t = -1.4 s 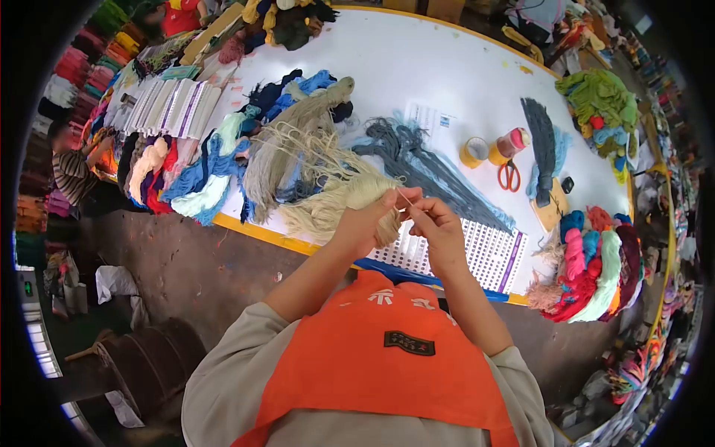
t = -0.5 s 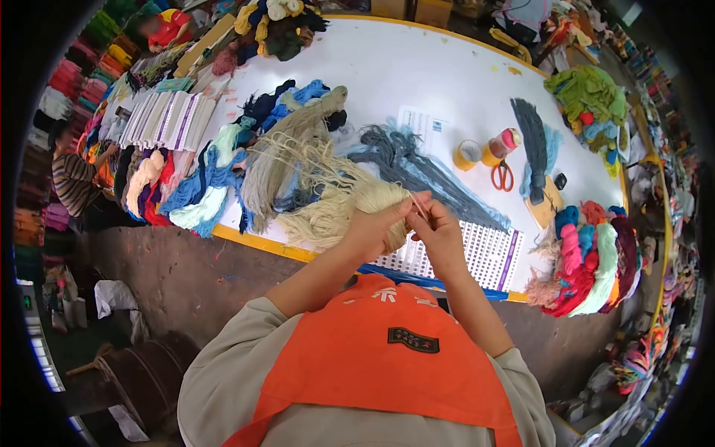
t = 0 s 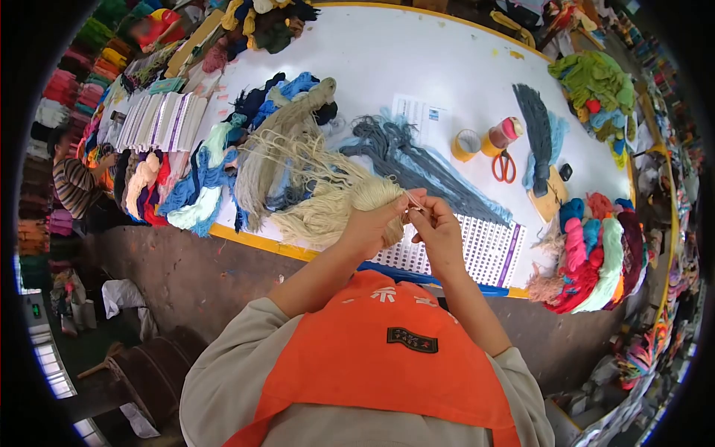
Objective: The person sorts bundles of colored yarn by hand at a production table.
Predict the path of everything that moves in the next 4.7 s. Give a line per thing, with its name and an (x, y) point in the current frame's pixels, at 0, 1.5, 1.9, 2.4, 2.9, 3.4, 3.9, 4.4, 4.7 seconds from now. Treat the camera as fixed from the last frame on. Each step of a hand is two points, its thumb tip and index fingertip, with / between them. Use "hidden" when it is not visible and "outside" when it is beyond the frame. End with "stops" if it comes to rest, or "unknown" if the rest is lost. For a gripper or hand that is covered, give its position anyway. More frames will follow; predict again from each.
cream yarn bundle: (341, 206) (362, 190) (383, 198) (391, 195) (389, 200) (354, 178) (344, 223) (366, 234) (344, 235)
left hand: (403, 198)/(419, 195) (401, 191)/(404, 188) (446, 212)/(439, 218) (444, 207)/(438, 210) (445, 215)/(439, 216) (361, 160)/(363, 154) (415, 213)/(423, 207) (399, 225)/(418, 217) (405, 227)/(427, 226)
right hand: (416, 210)/(413, 209) (518, 235)/(519, 232) (454, 212)/(455, 210) (456, 211)/(458, 210) (452, 218)/(455, 214) (447, 217)/(454, 214) (420, 221)/(417, 216) (410, 239)/(407, 238) (428, 240)/(424, 239)

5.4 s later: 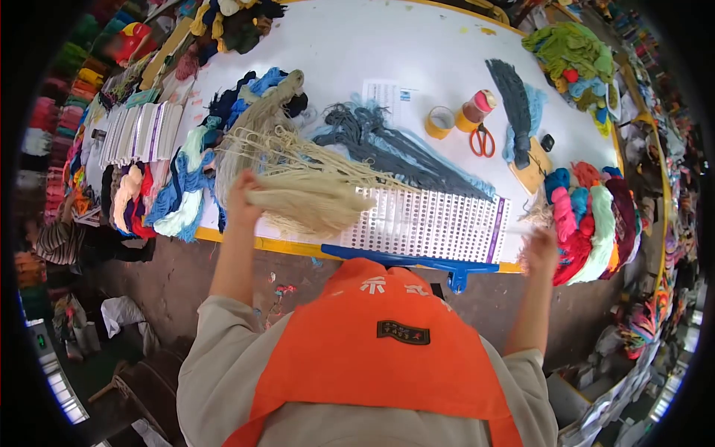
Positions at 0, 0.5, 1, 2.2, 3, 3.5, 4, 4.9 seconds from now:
cream yarn bundle: (304, 199) (342, 180) (358, 187) (364, 173) (341, 192) (312, 222) (300, 224) (336, 180)
left hand: (245, 171)/(252, 170) (397, 174)/(403, 177) (429, 193)/(427, 199) (382, 157)/(383, 161) (399, 181)/(415, 175) (371, 200)/(395, 197) (378, 212)/(391, 205) (384, 180)/(389, 179)
right hand: (547, 235)/(545, 235) (473, 192)/(472, 192) (441, 190)/(441, 189) (436, 196)/(441, 192) (406, 195)/(407, 189) (395, 216)/(392, 217) (387, 218)/(384, 223) (527, 214)/(525, 213)

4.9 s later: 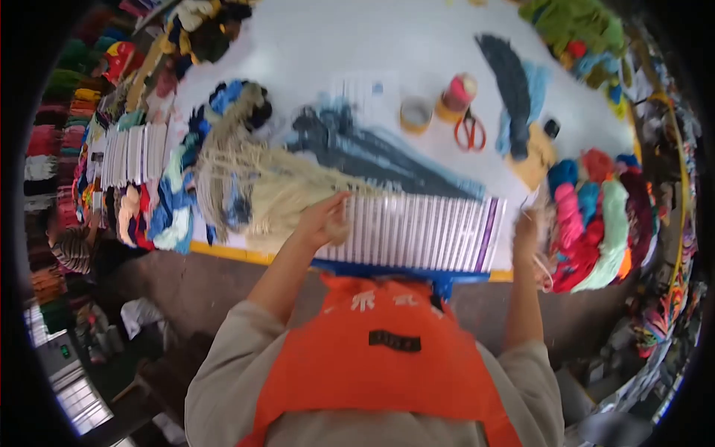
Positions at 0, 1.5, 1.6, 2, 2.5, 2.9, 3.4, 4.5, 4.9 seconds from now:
cream yarn bundle: (287, 203) (333, 194) (338, 202) (314, 194) (254, 223) (258, 269) (248, 287) (248, 294) (255, 278)
left hand: (339, 198)/(347, 194) (416, 200)/(418, 208) (424, 214)/(408, 227) (337, 167)/(341, 170) (313, 212)/(316, 194) (324, 262)/(341, 240) (309, 276)/(343, 267) (313, 293)/(341, 277) (306, 271)/(343, 250)
right hand: (520, 220)/(518, 218) (429, 202)/(430, 198) (427, 204)/(424, 198) (420, 204)/(429, 200) (384, 214)/(389, 206) (335, 269)/(332, 265) (336, 286)/(332, 289) (329, 295)/(327, 286) (339, 290)/(339, 291)

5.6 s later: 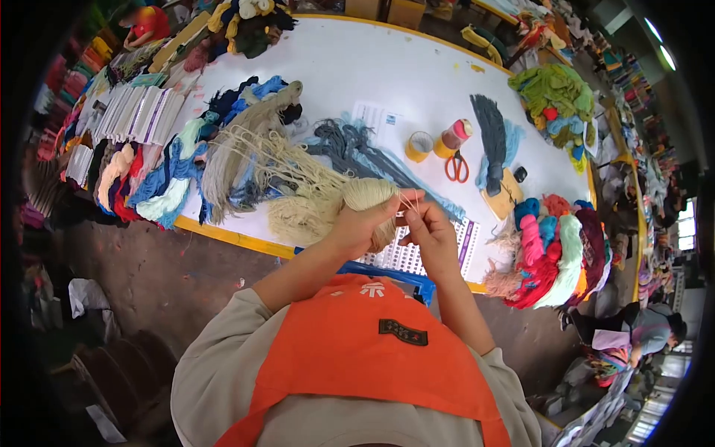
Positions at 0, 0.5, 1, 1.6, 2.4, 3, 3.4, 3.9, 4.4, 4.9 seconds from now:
cream yarn bundle: (330, 209) (342, 202) (352, 201) (346, 205) stops
left hand: (395, 197)/(417, 196) (406, 195)/(415, 203) (418, 199)/(425, 197) (412, 196)/(421, 194) (407, 199)/(420, 203) (407, 202)/(415, 202) (407, 202)/(415, 202) (404, 199)/(414, 201) stops
right hand: (410, 214)/(405, 211) (453, 205)/(449, 208) (422, 206)/(415, 201) (423, 206)/(419, 209) (419, 214)/(415, 216) (426, 209)/(423, 215) stops

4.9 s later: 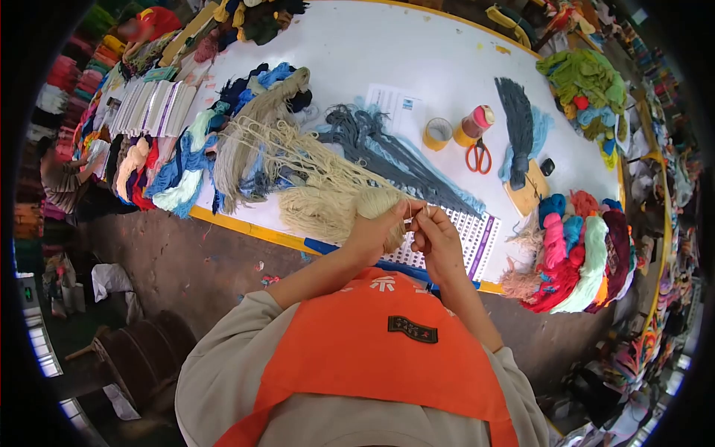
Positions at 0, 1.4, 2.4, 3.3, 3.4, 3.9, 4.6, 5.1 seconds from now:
cream yarn bundle: (338, 210) (368, 186) (394, 181) (325, 178) (329, 193) (288, 225) (275, 237) (280, 234)
left hand: (401, 201)/(421, 205) (434, 201)/(435, 204) (450, 204)/(453, 209) (397, 177)/(399, 165) (408, 187)/(410, 175) (369, 209)/(380, 203) (353, 222)/(369, 214) (343, 222)/(377, 219)
right hand: (423, 215)/(419, 218) (448, 207)/(448, 207) (447, 208)/(449, 206) (431, 209)/(436, 204) (424, 204)/(426, 200) (379, 214)/(376, 216) (364, 233)/(362, 235) (372, 244)/(369, 236)

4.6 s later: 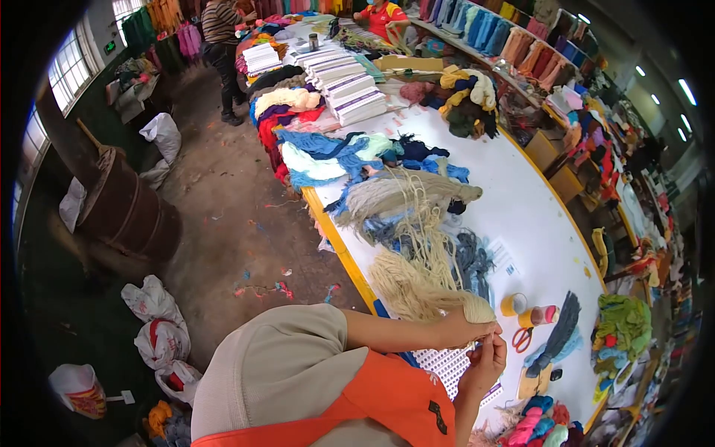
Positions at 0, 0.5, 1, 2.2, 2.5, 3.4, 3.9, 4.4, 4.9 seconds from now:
cream yarn bundle: (427, 293) (452, 298) (462, 307) (451, 285) (461, 309) (477, 316) (464, 311) (493, 303) (490, 315)
left hand: (495, 326)/(500, 327) (499, 322)/(505, 333) (502, 337)/(507, 336) (462, 241)/(465, 240) (487, 348)/(483, 351) (492, 351)/(490, 353) (477, 335)/(474, 334) (509, 317)/(508, 311) (519, 338)/(520, 344)
right hand: (493, 336)/(487, 336) (499, 345)/(498, 339) (500, 346)/(498, 342) outside (498, 372)/(498, 372) (488, 363)/(487, 363) (483, 362)/(485, 363) (488, 356)/(489, 359) (515, 352)/(514, 350)

